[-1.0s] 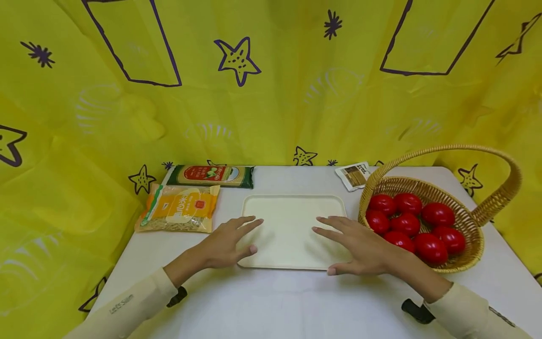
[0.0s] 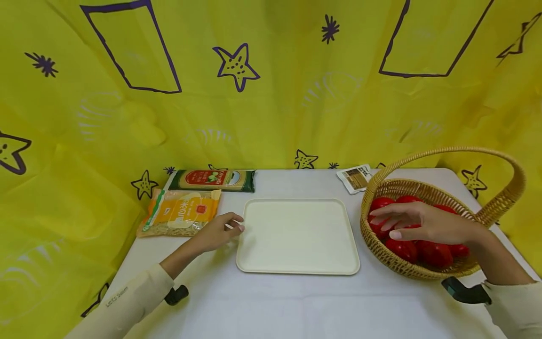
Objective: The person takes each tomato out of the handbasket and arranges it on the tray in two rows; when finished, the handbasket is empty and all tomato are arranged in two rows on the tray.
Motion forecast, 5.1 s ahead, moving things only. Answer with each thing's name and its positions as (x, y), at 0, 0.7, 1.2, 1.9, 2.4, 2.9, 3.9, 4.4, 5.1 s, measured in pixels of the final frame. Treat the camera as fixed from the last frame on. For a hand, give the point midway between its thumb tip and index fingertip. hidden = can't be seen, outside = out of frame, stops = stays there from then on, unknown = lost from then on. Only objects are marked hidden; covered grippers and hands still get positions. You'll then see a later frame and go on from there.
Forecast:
red tomato: (381, 205) (381, 205) (381, 205) (381, 205) (381, 205) (384, 208) (384, 209) (386, 205) (393, 205)
right hand: (386, 227) (400, 201) (395, 195) (391, 198) (388, 204) (386, 204) (386, 206) (386, 201) (397, 199)

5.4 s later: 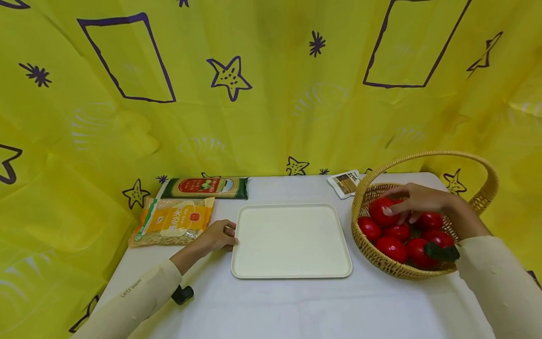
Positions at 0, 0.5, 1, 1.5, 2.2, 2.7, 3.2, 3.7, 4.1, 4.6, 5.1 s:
red tomato: (384, 211) (385, 220) (378, 234) (357, 244) (328, 240) (308, 232) (295, 228) (289, 224) (285, 219) (282, 220) (280, 220)
right hand: (389, 205) (388, 215) (380, 231) (361, 243) (328, 239) (309, 235) (296, 230) (287, 228) (282, 224) (276, 214) (276, 218)

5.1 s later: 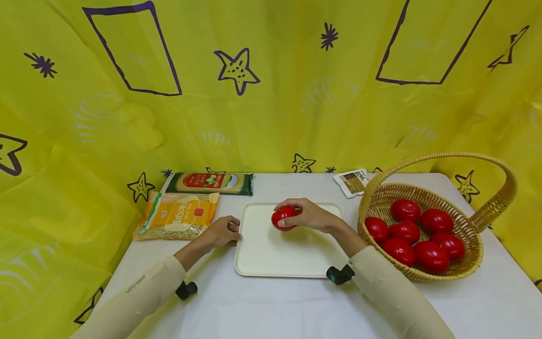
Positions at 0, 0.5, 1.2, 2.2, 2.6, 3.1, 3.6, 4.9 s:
red tomato: (285, 218) (282, 216) (276, 215) (273, 214) (268, 210) (260, 208) (253, 206) (251, 207)
right hand: (281, 217) (280, 213) (274, 213) (273, 215) (267, 209) (260, 207) (256, 204) (266, 201)

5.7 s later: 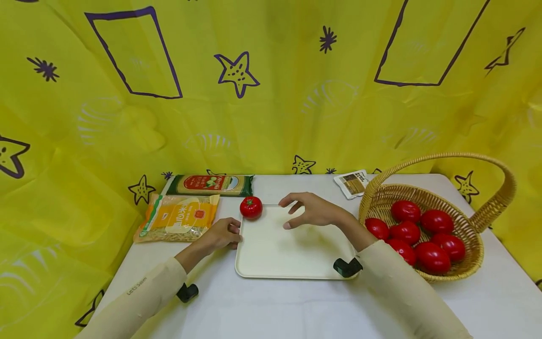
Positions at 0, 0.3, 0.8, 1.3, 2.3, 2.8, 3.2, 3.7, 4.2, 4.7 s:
right hand: (286, 217) (294, 222) (315, 227) (346, 241) (395, 220) (398, 204) (404, 199) (405, 204) (403, 207) (401, 209)

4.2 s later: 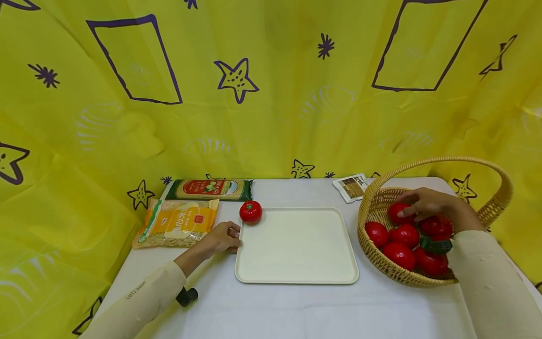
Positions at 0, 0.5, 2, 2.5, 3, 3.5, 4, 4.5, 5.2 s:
red tomato: (401, 214) (401, 215) (400, 214) (401, 218) (400, 227) (391, 234) (379, 242) (362, 248) (337, 235)
right hand: (402, 209) (400, 212) (399, 211) (400, 216) (400, 224) (392, 231) (379, 240) (360, 248) (335, 235)

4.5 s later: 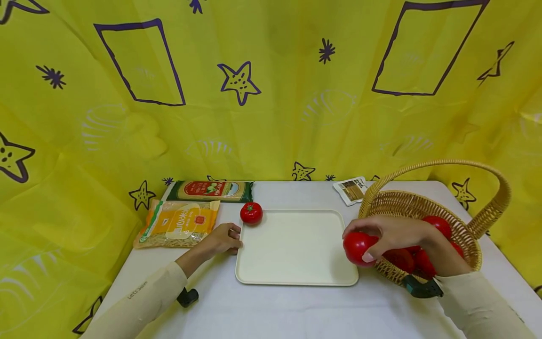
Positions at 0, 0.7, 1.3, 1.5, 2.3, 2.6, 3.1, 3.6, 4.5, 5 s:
red tomato: (362, 248) (337, 235) (322, 234) (318, 236) (308, 236) (306, 237) (304, 237) (299, 235) (290, 228) (286, 224)
right hand: (360, 249) (335, 236) (320, 237) (317, 240) (304, 236) (303, 235) (301, 238) (298, 235) (289, 230) (285, 225)

